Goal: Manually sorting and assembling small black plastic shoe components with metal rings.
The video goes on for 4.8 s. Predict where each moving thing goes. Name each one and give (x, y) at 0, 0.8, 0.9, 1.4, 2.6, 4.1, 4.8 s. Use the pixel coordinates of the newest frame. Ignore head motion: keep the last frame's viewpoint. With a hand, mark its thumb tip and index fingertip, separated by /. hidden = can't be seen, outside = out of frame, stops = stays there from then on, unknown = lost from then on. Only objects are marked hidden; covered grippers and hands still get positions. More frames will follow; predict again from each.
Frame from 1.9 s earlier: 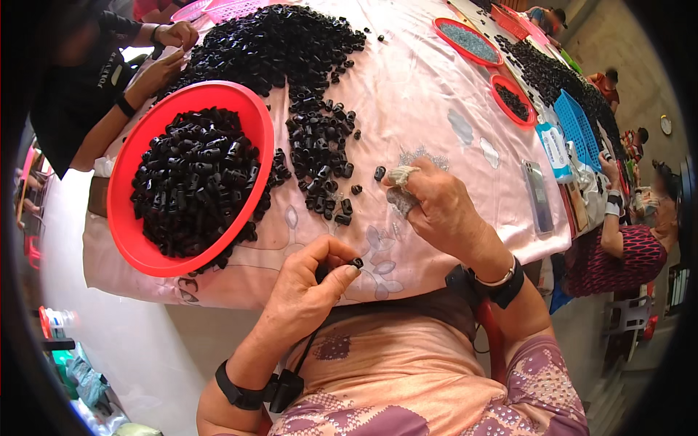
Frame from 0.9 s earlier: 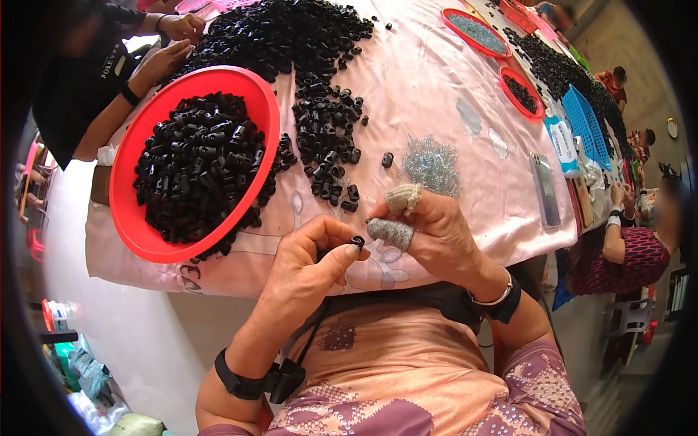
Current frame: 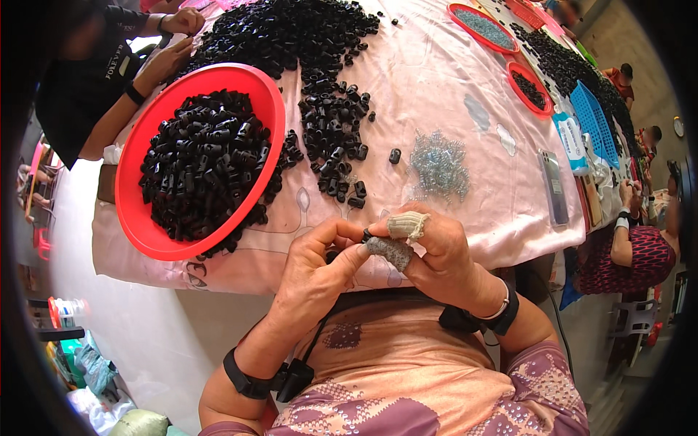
black plastic cord-lock housing: (366, 237) (369, 240) (367, 240) (369, 242) (376, 246) (382, 251) hidden
left hand: (368, 246)/(368, 243) (369, 249)/(371, 243) (369, 250)/(372, 243) (369, 247)/(369, 239) (372, 252)/(371, 254) (381, 250)/(377, 261) (377, 254)/(373, 261)
right hand: (382, 245)/(377, 229) (381, 246)/(379, 227) (382, 245)/(378, 227) (384, 244)/(382, 229) (374, 271)/(389, 239) (375, 276)/(405, 254) (376, 277)/(394, 254)

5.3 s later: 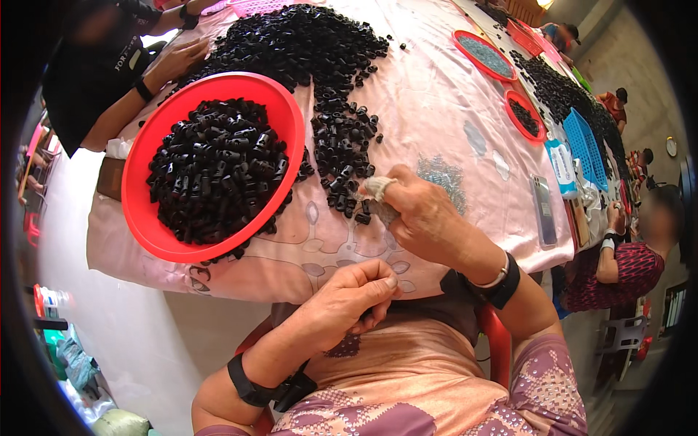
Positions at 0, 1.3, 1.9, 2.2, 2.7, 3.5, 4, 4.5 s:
black plastic cord-lock housing: (362, 218) (359, 270) (394, 270) (393, 273) (385, 274) (411, 316) (408, 308) (406, 308)
left hand: (393, 276)/(395, 293) (422, 357)/(413, 352) (378, 258)/(379, 267) (391, 278)/(385, 271) (387, 279)/(378, 270) (406, 320)/(409, 311) (403, 315)/(406, 305) (404, 315)/(406, 304)
right hand: (386, 209)/(370, 191) (369, 274)/(354, 260) (394, 276)/(402, 222) (398, 271)/(397, 225) (426, 224)/(431, 200) (402, 241)/(394, 224) (404, 221)/(397, 214) (386, 209)/(372, 200)

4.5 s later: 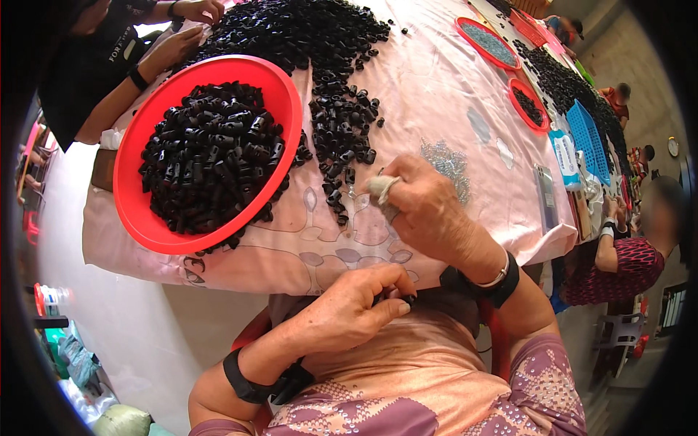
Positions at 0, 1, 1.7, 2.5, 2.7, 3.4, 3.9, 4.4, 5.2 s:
black plastic cord-lock housing: (409, 300) (404, 295) (402, 289) (377, 255) (372, 248) (369, 246) (367, 245) stops
left hand: (407, 307)/(408, 296) (405, 302)/(403, 293) (401, 294)/(400, 289) (381, 264)/(377, 256) (377, 256)/(373, 249) (374, 252)/(371, 245) (373, 250)/(371, 243) (369, 250)/(368, 243) (367, 242)/(369, 238)
right hand: (389, 196)/(373, 186) (386, 222)/(380, 211) (385, 235)/(383, 224) (388, 234)/(388, 222) (392, 227)/(390, 209) (385, 243)/(384, 224) (385, 249)/(385, 231) (385, 251)/(377, 235) (391, 250)/(373, 232)

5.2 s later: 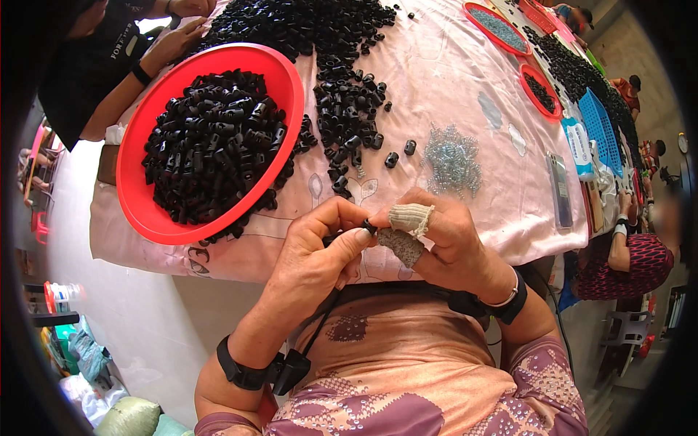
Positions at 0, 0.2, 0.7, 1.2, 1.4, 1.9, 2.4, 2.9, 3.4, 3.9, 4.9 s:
black plastic cord-lock housing: (370, 229) (373, 231) (425, 314) (424, 308) (421, 304) (394, 259) (374, 234) stops
left hand: (373, 230)/(375, 226) (375, 234)/(377, 230) (422, 323)/(424, 313) (422, 314)/(422, 306) (422, 313)/(423, 302) (398, 267)/(396, 258) (377, 238)/(377, 232) (379, 234)/(378, 229) (382, 238)/(380, 234) (377, 235)/(377, 233) (370, 235)/(379, 232)
right hand: (398, 238)/(378, 219) (397, 237)/(384, 219) (391, 227)/(361, 205) (376, 218)/(366, 206) (375, 217)/(367, 205) (392, 214)/(392, 194) (385, 233)/(384, 221) (391, 226)/(380, 213) (388, 228)/(380, 220) (385, 231)/(378, 217) (378, 242)/(376, 221)

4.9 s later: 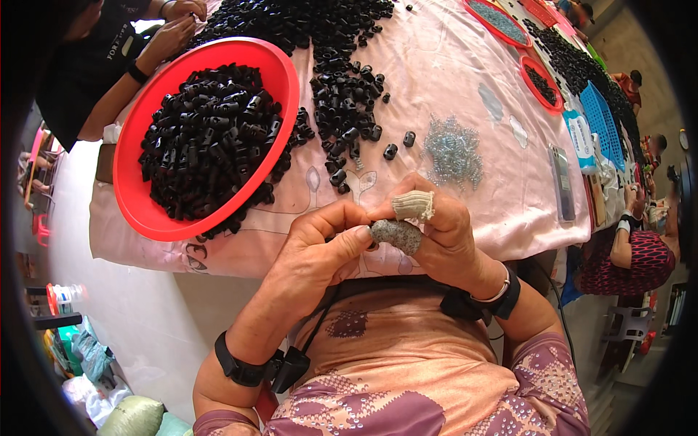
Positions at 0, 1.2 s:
right hand: (377, 236)/(375, 214) (391, 256)/(396, 231)

